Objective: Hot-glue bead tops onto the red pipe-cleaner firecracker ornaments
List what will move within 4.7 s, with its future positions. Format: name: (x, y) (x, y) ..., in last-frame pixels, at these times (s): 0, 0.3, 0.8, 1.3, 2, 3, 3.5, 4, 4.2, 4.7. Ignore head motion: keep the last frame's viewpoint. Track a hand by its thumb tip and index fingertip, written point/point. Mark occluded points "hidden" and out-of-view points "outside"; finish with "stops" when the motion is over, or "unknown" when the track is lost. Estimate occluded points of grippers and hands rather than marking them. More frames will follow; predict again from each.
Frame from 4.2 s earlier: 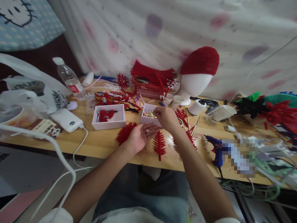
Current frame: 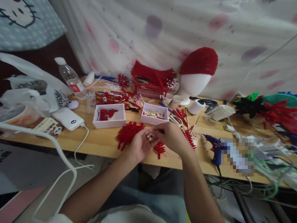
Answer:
blue hot glue gun: (216, 147) (216, 147) (216, 147) (216, 147) (216, 147) (220, 147) (238, 150) (179, 136) (176, 133) (173, 131)
red pipe-cleaner firecracker ornament: (159, 148) (159, 148) (159, 148) (159, 148) (159, 140) (161, 144) stops
left hand: (148, 130)/(152, 129) (147, 132)/(151, 130) (147, 141)/(149, 147) (157, 158)/(158, 162) (144, 137)/(144, 147) (152, 134)/(152, 135) (154, 137)/(154, 141) (155, 149)/(162, 145) (156, 150)/(163, 147) (154, 148)/(159, 145)
right hand: (156, 128)/(154, 132) (176, 121)/(175, 122) (172, 125)/(170, 125) (163, 114)/(161, 111) (158, 152)/(156, 153) (214, 149)/(221, 151) (226, 150)/(223, 149) (174, 139)/(176, 148) (172, 136)/(172, 143) (170, 135)/(171, 142)

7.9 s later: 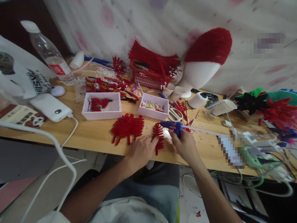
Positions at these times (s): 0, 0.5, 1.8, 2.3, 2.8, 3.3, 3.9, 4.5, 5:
blue hot glue gun: (174, 126) (178, 127) hidden (215, 136) stops
small pink bead top: hidden hidden hidden hidden (163, 144) (161, 138) (158, 124) hidden hidden
left hand: (152, 144)/(157, 140) (153, 144)/(157, 139) (157, 130)/(155, 136) (159, 135)/(156, 137) (170, 142)/(159, 149) (162, 131)/(157, 142) (158, 145)/(157, 136) stops

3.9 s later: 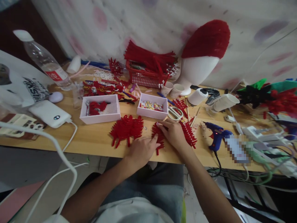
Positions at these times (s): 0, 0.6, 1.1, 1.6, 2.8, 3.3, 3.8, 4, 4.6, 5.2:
red pipe-cleaner firecracker ornament: (158, 136) (158, 136) (159, 136) (159, 136) (159, 135) (158, 137) (159, 136) (160, 137) (167, 138) (160, 137)
left hand: (158, 145)/(157, 137) (157, 144)/(156, 139) (157, 145)/(156, 139) (157, 144)/(156, 138) (157, 145)/(155, 139) (151, 142)/(150, 133) (137, 149)/(137, 144) (138, 151)/(139, 149) (134, 156)/(133, 160) (138, 163)/(137, 157)
right hand: (159, 125)/(156, 123) (165, 129)/(156, 123) (166, 128)/(159, 124) (167, 130)/(160, 126) (166, 131)/(159, 126) (164, 140)/(166, 142) (162, 148)/(162, 154) (163, 150)/(162, 155) (171, 151)/(170, 155) (160, 149)/(160, 155)

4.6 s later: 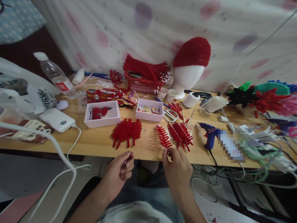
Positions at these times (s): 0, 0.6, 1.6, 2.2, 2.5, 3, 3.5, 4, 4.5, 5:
blue hot glue gun: (210, 133) (210, 133) (210, 133) (210, 133) (211, 132) (188, 128) (162, 124) (160, 123) stops
red pipe-cleaner firecracker ornament: (163, 138) (157, 137) stops
red pipe-cleaner firecracker ornament: (136, 130) (136, 130) (144, 135) (145, 136) (145, 135) stops
left hand: (133, 153)/(132, 158) (136, 160)/(135, 155) (128, 149)/(127, 152) (130, 138)/(128, 148) (140, 138)/(146, 133) (142, 137)/(147, 130) stops
right hand: (167, 149)/(166, 153) (157, 148)/(157, 154) (145, 148)/(145, 151) (221, 145)/(230, 145) (205, 132)/(207, 136) unknown

